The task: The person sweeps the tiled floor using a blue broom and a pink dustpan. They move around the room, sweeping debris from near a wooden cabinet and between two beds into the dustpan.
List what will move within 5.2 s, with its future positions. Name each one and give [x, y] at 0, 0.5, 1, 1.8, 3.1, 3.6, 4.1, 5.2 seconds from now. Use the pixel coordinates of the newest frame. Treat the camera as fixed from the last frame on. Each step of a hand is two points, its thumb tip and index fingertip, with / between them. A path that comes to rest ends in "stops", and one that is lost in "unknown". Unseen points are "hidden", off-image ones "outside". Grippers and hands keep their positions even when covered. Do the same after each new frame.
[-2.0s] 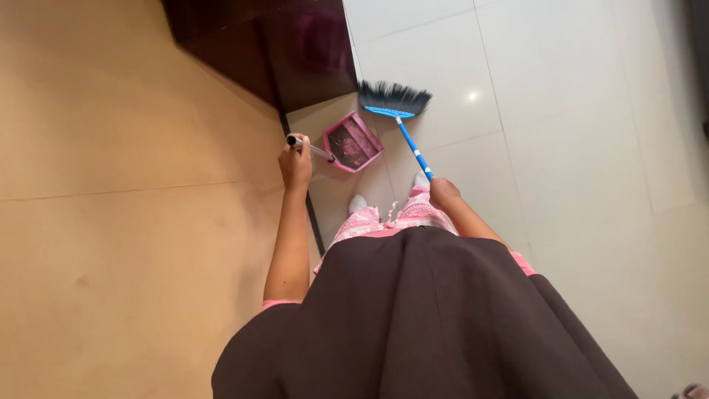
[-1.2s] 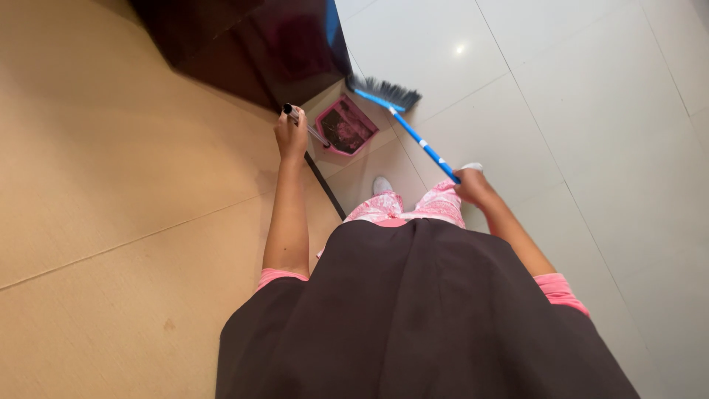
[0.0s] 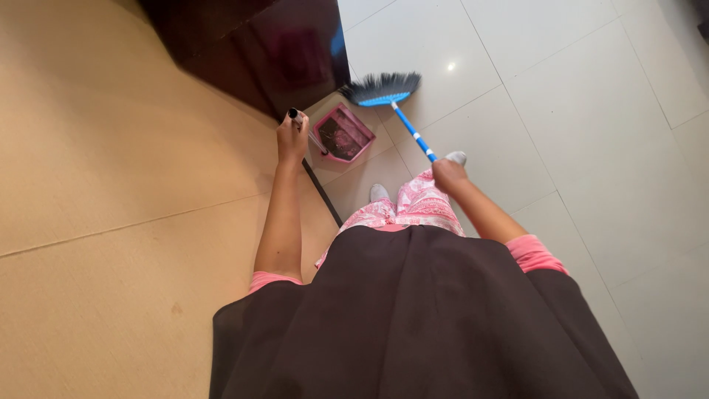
blue broom with black bristles: [394, 105] [418, 119] [474, 144] [414, 137] [394, 121] [400, 163] [436, 118] [476, 109]
pink long-handled dustpan: [342, 134] [347, 133] [361, 140] [361, 142] [346, 164] [352, 170] [366, 155] [386, 138]
left hand: [303, 116]/[304, 119] [312, 117]/[311, 120] [324, 121]/[323, 122] [309, 132]/[310, 133] [305, 144]/[304, 151] [296, 146]/[297, 158] [299, 135]/[305, 143] [344, 113]/[342, 115]
right hand: [438, 182]/[438, 176] [494, 206]/[492, 190] [493, 225]/[499, 220] [498, 219]/[498, 210] [468, 202]/[468, 197] [453, 213]/[451, 214] [495, 211]/[481, 209] [500, 212]/[499, 206]

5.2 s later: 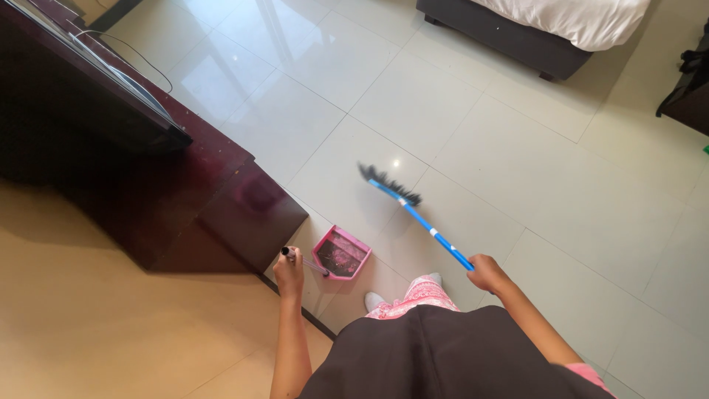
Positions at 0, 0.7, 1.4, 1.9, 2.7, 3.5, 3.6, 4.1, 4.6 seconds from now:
blue broom with black bristles: [403, 202] [386, 242] [415, 202] [377, 250] [364, 215] [342, 164] [342, 167] [339, 184] [307, 152]
pink long-handled dustpan: [340, 255] [350, 253] [347, 256] [346, 257] [315, 242] [305, 226] [304, 224] [308, 219] [309, 217]
left hand: [296, 250]/[296, 252] [316, 241]/[315, 243] [320, 243]/[318, 246] [320, 241]/[319, 244] [285, 229]/[284, 232] [277, 227]/[278, 230] [276, 226]/[277, 229] [275, 232]/[274, 235] [276, 244]/[277, 246]
right hand: [470, 275]/[468, 270] [436, 306]/[439, 296] [443, 273]/[445, 270] [450, 294]/[447, 283] [414, 263]/[418, 255] [405, 209]/[405, 206] [402, 214]/[402, 210] [422, 179]/[418, 172] [375, 179]/[373, 176]

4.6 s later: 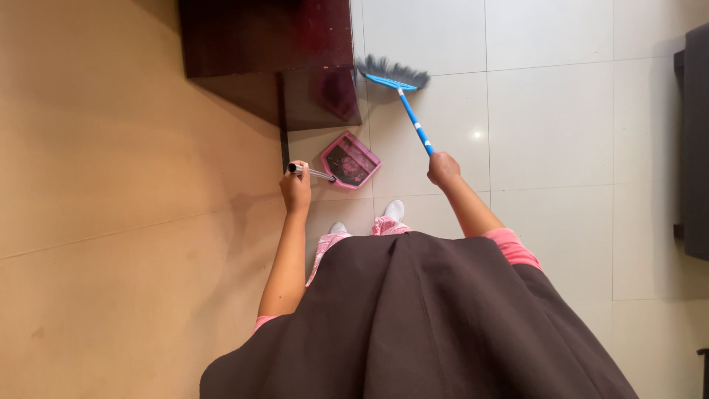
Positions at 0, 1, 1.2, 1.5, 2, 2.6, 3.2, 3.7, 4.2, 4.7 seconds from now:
blue broom with black bristles: [400, 91] [398, 171] [391, 176] [429, 170] [509, 180] [467, 168] [530, 95] [443, 127] [483, 80] [442, 101]
pink long-handled dustpan: [349, 162] [360, 167] [357, 172] [372, 175] [423, 175] [436, 149] [424, 119] [411, 106] [408, 85] [404, 81]
left hand: [304, 163]/[303, 164] [335, 156]/[333, 159] [336, 158]/[334, 158] [349, 158]/[349, 157] [397, 146]/[393, 151] [428, 118]/[423, 121] [412, 87]/[407, 91] [419, 73]/[413, 77] [408, 44]/[402, 47] [407, 52]/[399, 54]
right hand: [434, 172]/[436, 166] [422, 251]/[424, 245] [429, 254]/[433, 249] [466, 286]/[468, 272] [480, 262]/[480, 257] [500, 263]/[501, 253] [491, 179]/[499, 178] [448, 216]/[450, 214] [469, 174]/[472, 175] [425, 188]/[428, 186]

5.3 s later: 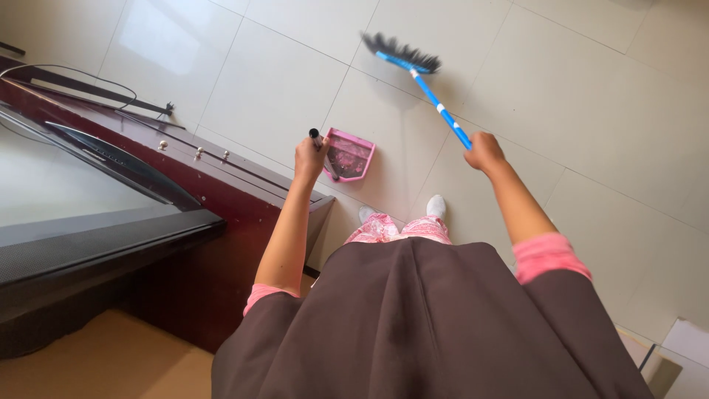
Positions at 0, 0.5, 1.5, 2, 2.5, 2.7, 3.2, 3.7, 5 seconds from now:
blue broom with black bristles: [414, 73] [414, 113] [386, 114] [395, 134] [414, 138] [413, 147] [527, 193] [540, 254] [489, 161]
pink long-handled dustpan: [347, 156] [353, 160] [341, 163] [341, 159] [356, 158] [367, 157] [421, 161] [447, 186] [408, 166]
left hand: [327, 141]/[324, 146] [332, 150]/[326, 157] [315, 151]/[315, 155] [317, 151]/[317, 154] [321, 151]/[321, 154] [324, 145]/[325, 149] [371, 147]/[369, 149] [405, 169]/[402, 167] [394, 155]/[387, 158]
right hand: [471, 153]/[470, 150] [468, 181]/[468, 179] [438, 184]/[437, 183] [492, 206]/[490, 199] [449, 217]/[451, 216] [464, 238]/[462, 235] [501, 304]/[510, 297] [512, 295]/[513, 297] [492, 267]/[497, 257]

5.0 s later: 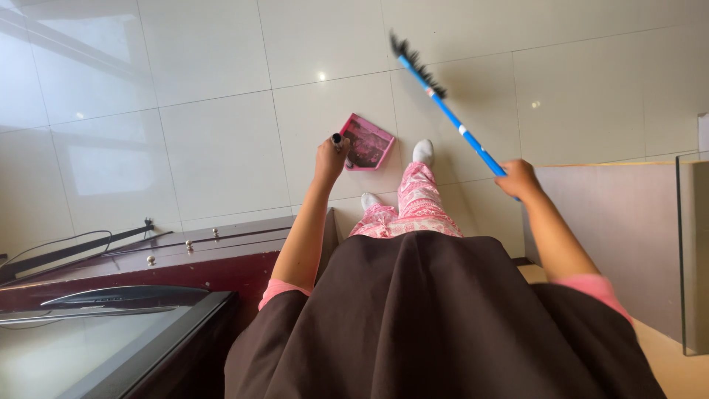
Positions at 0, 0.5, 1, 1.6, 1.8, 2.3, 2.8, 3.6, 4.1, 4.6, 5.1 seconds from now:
blue broom with black bristles: [431, 92] [428, 116] [417, 136] [530, 6] [523, 3] [433, 44] outside outside outside outside outside
pink long-handled dustpan: [364, 143] [371, 145] [372, 140] [373, 88] [380, 60] [386, 47] [386, 44] [363, 2] outside [337, 6] [307, 36]
left hand: [347, 141]/[343, 147] [362, 143]/[358, 146] [350, 132]/[346, 141] [345, 68]/[341, 77] [353, 50]/[351, 57] [364, 31]/[360, 40] [352, 31]/[349, 36] outside outside outside [239, 25]/[242, 33]
right hand: [493, 182]/[493, 170] [478, 194]/[478, 188] [538, 200]/[535, 180] [550, 88]/[550, 86] [535, 76]/[535, 77] [495, 118]/[494, 117] [573, 68]/[570, 60] [492, 33]/[492, 31] [450, 43]/[452, 37] [462, 12]/[455, 15] [399, 3]/[398, 5]

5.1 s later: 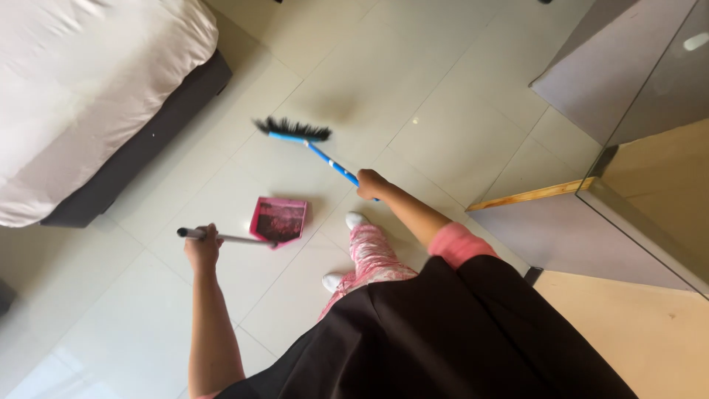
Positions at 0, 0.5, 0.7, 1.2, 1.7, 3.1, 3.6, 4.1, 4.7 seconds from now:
blue broom with black bristles: [307, 143] [371, 131] [369, 146] [423, 93] [395, 95] [414, 159] [375, 202] [390, 128] [376, 96]
pink long-handled dustpan: [279, 221] [323, 148] [333, 145] [325, 141] [316, 137] [329, 203] [325, 206] [330, 189] [336, 118]
left hand: [212, 227]/[214, 231] [294, 133]/[287, 141] [311, 124]/[305, 131] [296, 118]/[293, 126] [284, 131]/[282, 138] [301, 189]/[298, 194] [299, 185]/[295, 190] [297, 164]/[297, 169] [301, 107]/[298, 116]
right hand: [365, 192]/[364, 187] [412, 196]/[412, 188] [428, 195]/[428, 189] [483, 157]/[483, 148] [433, 163]/[434, 157] [450, 229]/[452, 221] [469, 247]/[463, 237] [447, 207]/[443, 198] [445, 177]/[444, 165]

